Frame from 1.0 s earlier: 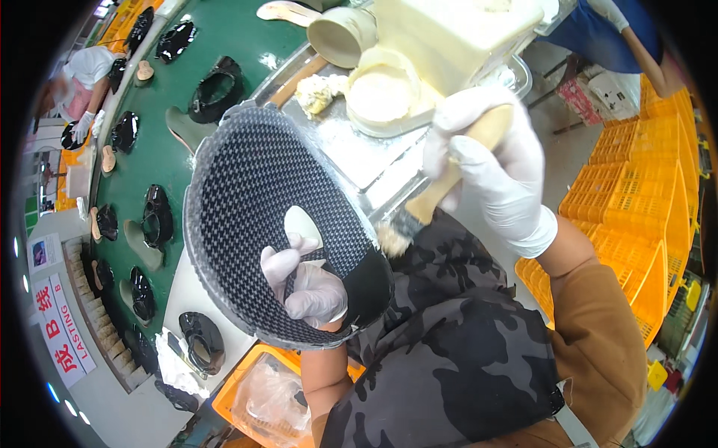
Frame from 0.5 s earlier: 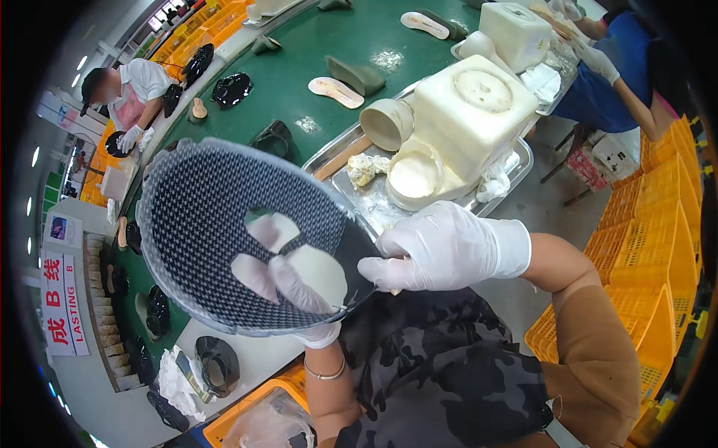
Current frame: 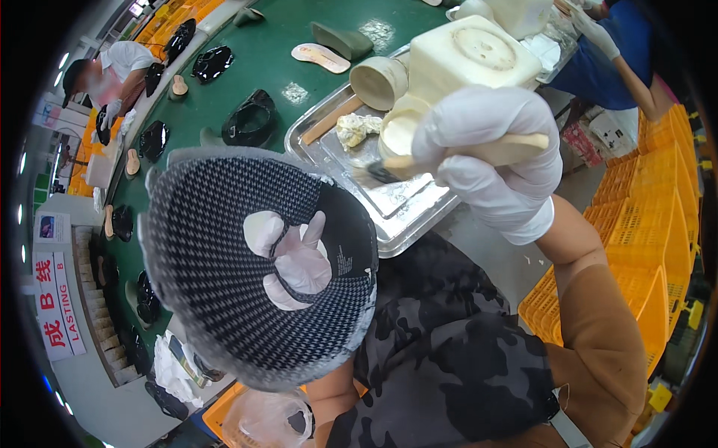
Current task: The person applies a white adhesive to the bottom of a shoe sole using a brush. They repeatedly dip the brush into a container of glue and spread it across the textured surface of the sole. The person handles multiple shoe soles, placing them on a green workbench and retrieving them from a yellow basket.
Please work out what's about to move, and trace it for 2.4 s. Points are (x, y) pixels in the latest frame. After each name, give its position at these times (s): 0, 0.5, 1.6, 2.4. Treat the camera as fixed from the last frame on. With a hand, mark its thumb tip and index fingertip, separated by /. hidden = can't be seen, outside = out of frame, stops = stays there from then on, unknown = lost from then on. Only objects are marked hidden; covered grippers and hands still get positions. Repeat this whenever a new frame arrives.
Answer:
black shoe upper with checked lining: (260, 267) (279, 279) (273, 289) (276, 110)
wooden-handled glue brush: (449, 159) (418, 172) (424, 214) (439, 65)
left hand: (258, 244)/(244, 219) (233, 265)/(217, 240) (225, 278)/(218, 246) (274, 134)/(278, 128)
right hand: (414, 179)/(429, 139) (411, 167)/(404, 134) (414, 210)/(419, 190) (433, 56)/(432, 51)

